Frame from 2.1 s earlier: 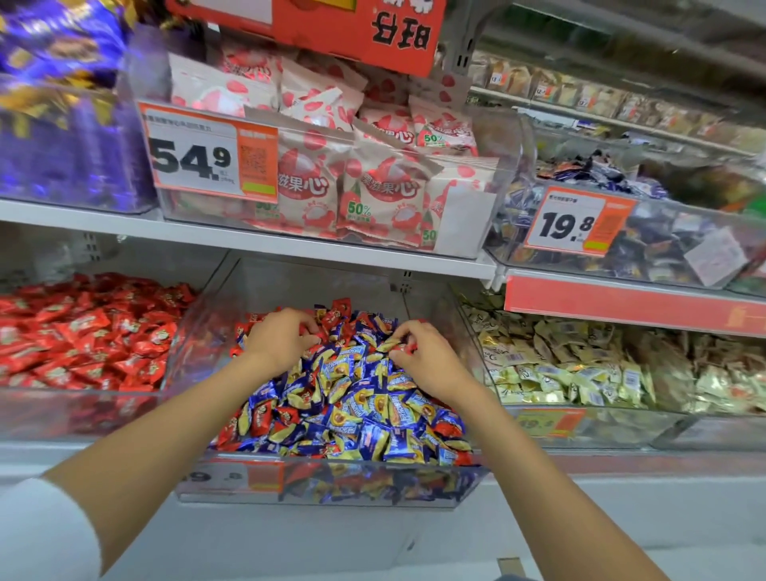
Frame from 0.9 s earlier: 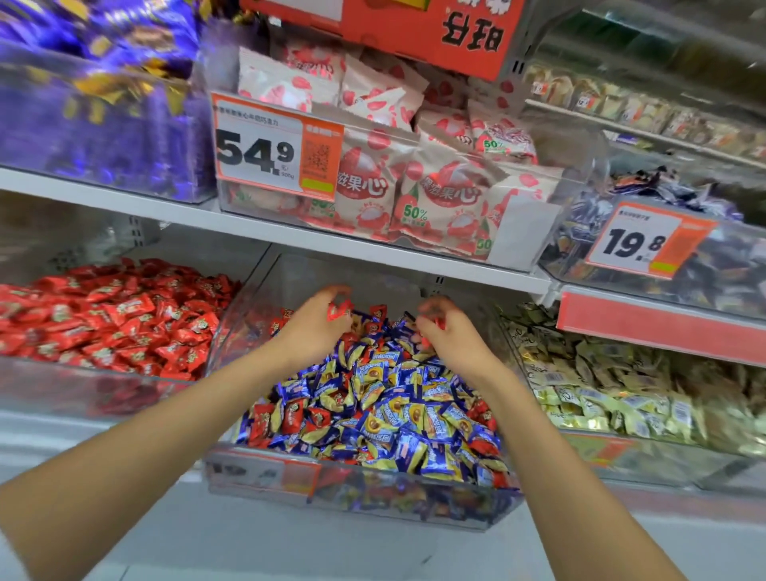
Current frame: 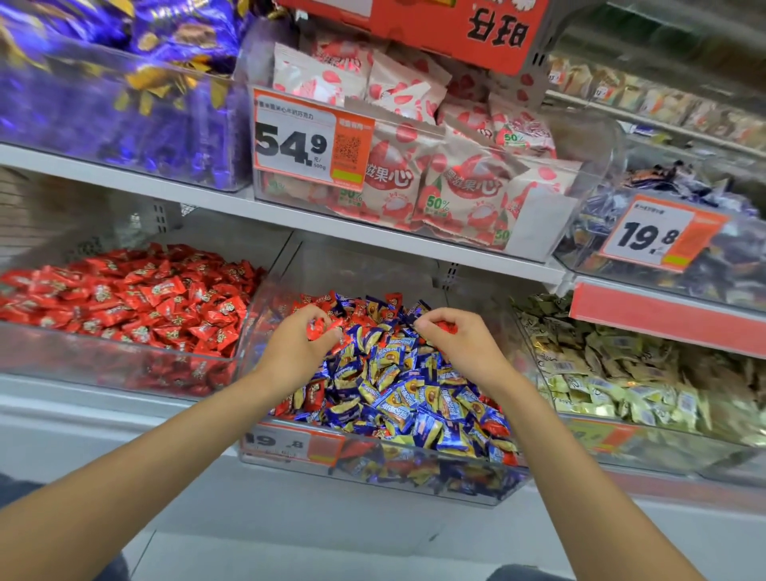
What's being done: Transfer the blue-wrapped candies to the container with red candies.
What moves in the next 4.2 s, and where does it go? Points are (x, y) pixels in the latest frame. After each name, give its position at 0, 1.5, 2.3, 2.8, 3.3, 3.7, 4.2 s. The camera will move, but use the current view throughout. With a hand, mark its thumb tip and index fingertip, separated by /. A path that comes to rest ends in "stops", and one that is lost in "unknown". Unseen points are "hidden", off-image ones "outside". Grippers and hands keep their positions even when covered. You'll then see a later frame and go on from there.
handful of red-wrapped candies: (326, 328) (100, 243) hidden hidden hidden hidden hidden
handful of red-wrapped candies: (444, 327) (237, 275) hidden hidden hidden hidden hidden
left hand: (340, 326)/(331, 328) (106, 238)/(102, 228) (283, 308)/(291, 270) (279, 310)/(291, 270) (332, 302)/(329, 268) (388, 348)/(391, 319) (381, 334)/(395, 341)
right hand: (421, 319)/(413, 324) (230, 266)/(227, 276) (322, 327)/(323, 307) (308, 346)/(313, 333) (440, 332)/(430, 320) (400, 338)/(401, 322) (452, 335)/(449, 330)

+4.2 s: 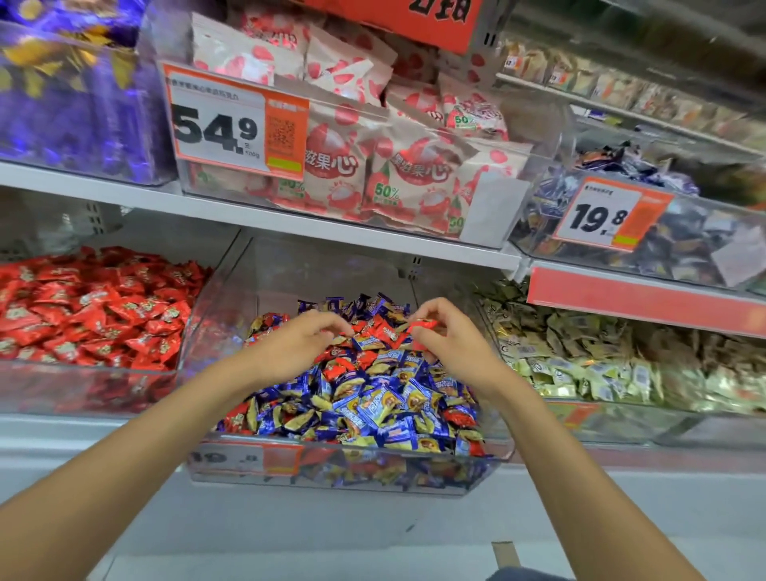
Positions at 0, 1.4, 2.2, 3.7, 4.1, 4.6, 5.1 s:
handful of red-wrapped candies: (335, 339) (296, 315) (300, 307) (268, 292) (127, 251) hidden hidden
handful of red-wrapped candies: (423, 326) (372, 332) (362, 351) (356, 314) (258, 299) hidden hidden
left hand: (340, 330)/(356, 337) (327, 295)/(318, 323) (331, 309)/(311, 311) (302, 291)/(294, 295) (160, 245)/(153, 247) (14, 253)/(23, 235) (223, 312)/(233, 270)
right hand: (413, 327)/(410, 321) (350, 338)/(361, 336) (344, 365)/(341, 350) (345, 310)/(340, 307) (259, 298)/(253, 306) (65, 282)/(72, 254) (265, 316)/(262, 294)

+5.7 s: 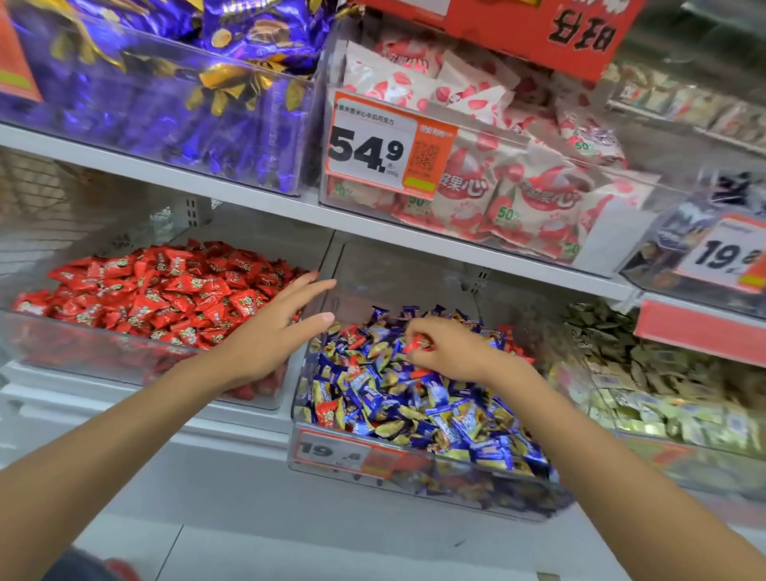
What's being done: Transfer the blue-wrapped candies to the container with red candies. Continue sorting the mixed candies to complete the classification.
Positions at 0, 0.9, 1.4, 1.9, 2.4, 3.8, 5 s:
handful of red-wrapped candies: (418, 345) (478, 369) (488, 345) (493, 352) (490, 346) hidden hidden
handful of red-wrapped candies: hidden (402, 357) (403, 358) (403, 358) (403, 337) hidden hidden
left hand: (331, 314)/(340, 277) (410, 368)/(408, 362) (411, 315)/(420, 328) (412, 361)/(403, 355) (409, 333)/(416, 339) (275, 271)/(287, 253) (325, 308)/(328, 275)
right hand: (405, 353)/(410, 349) (460, 382)/(475, 377) (459, 345)/(460, 346) (468, 352)/(469, 354) (472, 344)/(464, 316) (366, 307)/(356, 296) (355, 369)/(353, 355)

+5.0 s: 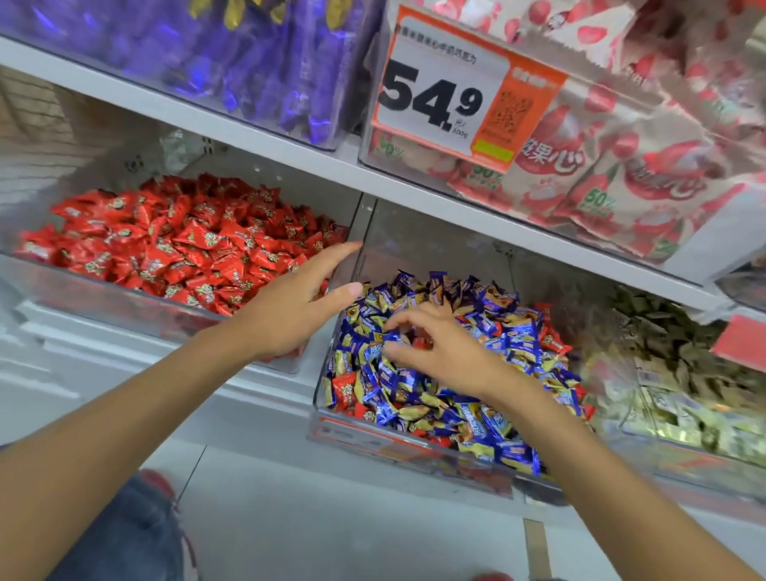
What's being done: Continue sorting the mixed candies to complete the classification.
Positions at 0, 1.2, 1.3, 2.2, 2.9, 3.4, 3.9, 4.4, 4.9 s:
handful of red-wrapped candies: hidden (428, 343) (428, 343) (423, 339) (418, 336) (418, 346) (402, 351) (383, 349) (406, 381)
handful of red-wrapped candies: hidden hidden hidden (482, 306) (500, 309) (514, 311) (503, 329) (504, 340) (506, 352)
left hand: (359, 285)/(363, 239) (368, 288)/(363, 242) (365, 288)/(368, 243) (421, 353)/(415, 339) (432, 350)/(433, 327) (438, 363)/(423, 326) (404, 367)/(409, 344) (386, 350)/(413, 340) (426, 409)/(425, 372)
right hand: (384, 347)/(382, 328) (432, 333)/(443, 295) (454, 334)/(461, 299) (486, 321)/(479, 313) (503, 290)/(493, 290) (507, 317)/(504, 296) (490, 337)/(477, 318) (404, 354)/(405, 333) (484, 358)/(475, 332)

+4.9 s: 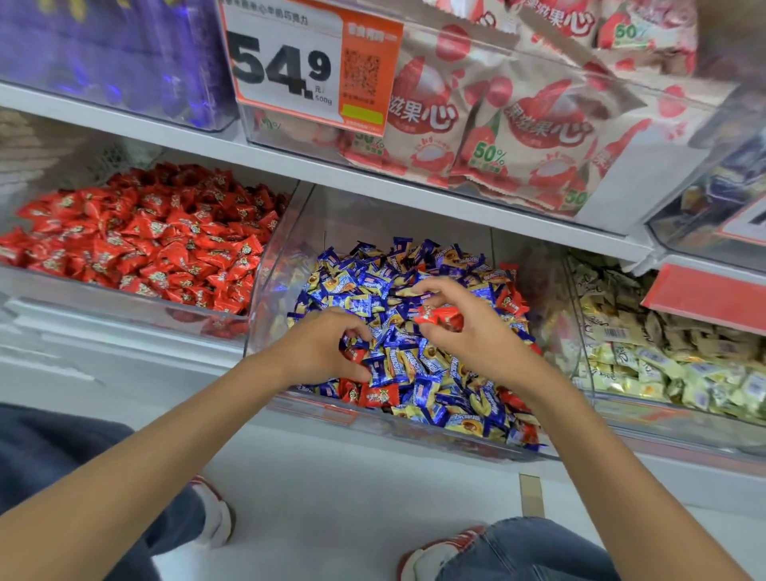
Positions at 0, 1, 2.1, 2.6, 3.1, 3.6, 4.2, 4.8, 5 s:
handful of red-wrapped candies: (353, 351) (348, 322) (361, 355) (326, 278) (311, 286) (347, 361) (340, 329) (254, 273) (225, 258)
handful of red-wrapped candies: (440, 317) (433, 313) (444, 318) (390, 338) (393, 325) (441, 323) (394, 360) (393, 323) (340, 285)
left hand: (371, 376)/(374, 342) (357, 317)/(371, 297) (379, 379)/(371, 354) (346, 283)/(345, 274) (336, 293)/(343, 282) (367, 401)/(371, 378) (358, 338)/(352, 329) (288, 273)/(283, 262) (251, 253)/(247, 241)
right hand: (420, 324)/(408, 300) (414, 316)/(412, 316) (434, 318)/(416, 315) (362, 344)/(353, 329) (371, 339)/(377, 333) (414, 328)/(406, 313) (373, 380)/(375, 374) (366, 330)/(372, 317) (312, 275)/(306, 271)

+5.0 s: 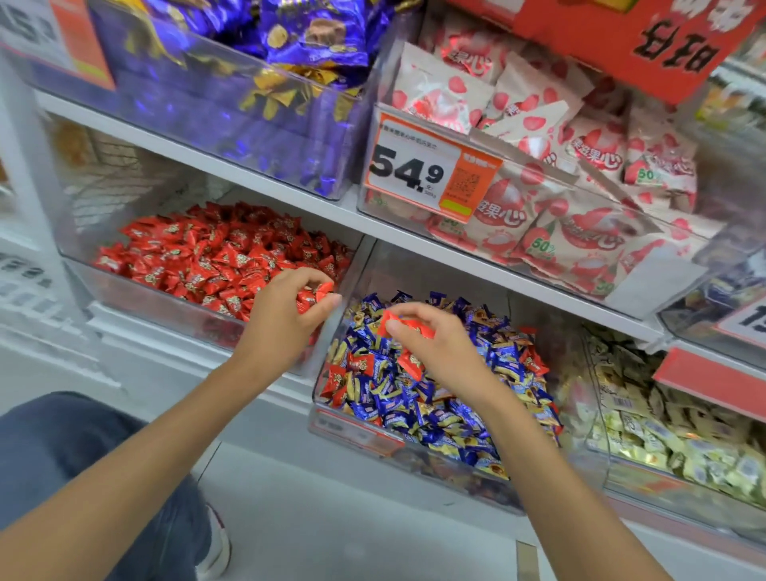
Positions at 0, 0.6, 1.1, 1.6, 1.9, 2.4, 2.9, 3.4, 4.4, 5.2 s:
handful of red-wrapped candies: hidden hidden hidden hidden hidden hidden (398, 359) (397, 355) (315, 308) (294, 307)
handful of red-wrapped candies: hidden hidden hidden hidden hidden hidden (444, 369) (455, 370) (367, 328) (388, 314)
left hand: (335, 295)/(332, 285) (287, 251)/(283, 235) (365, 301)/(369, 266) (365, 297)/(366, 264) (365, 298)/(369, 261) (364, 298)/(368, 263) (371, 302)/(377, 272) (415, 371)/(407, 328) (334, 304)/(345, 304) (313, 313)/(306, 275)
right hand: (387, 321)/(380, 317) (336, 264)/(340, 235) (371, 429)/(343, 368) (403, 345)/(394, 306) (418, 346)/(422, 312) (384, 361)/(396, 360) (473, 364)/(468, 336) (452, 371)/(443, 344) (358, 331)/(365, 313) (373, 317)/(370, 314)

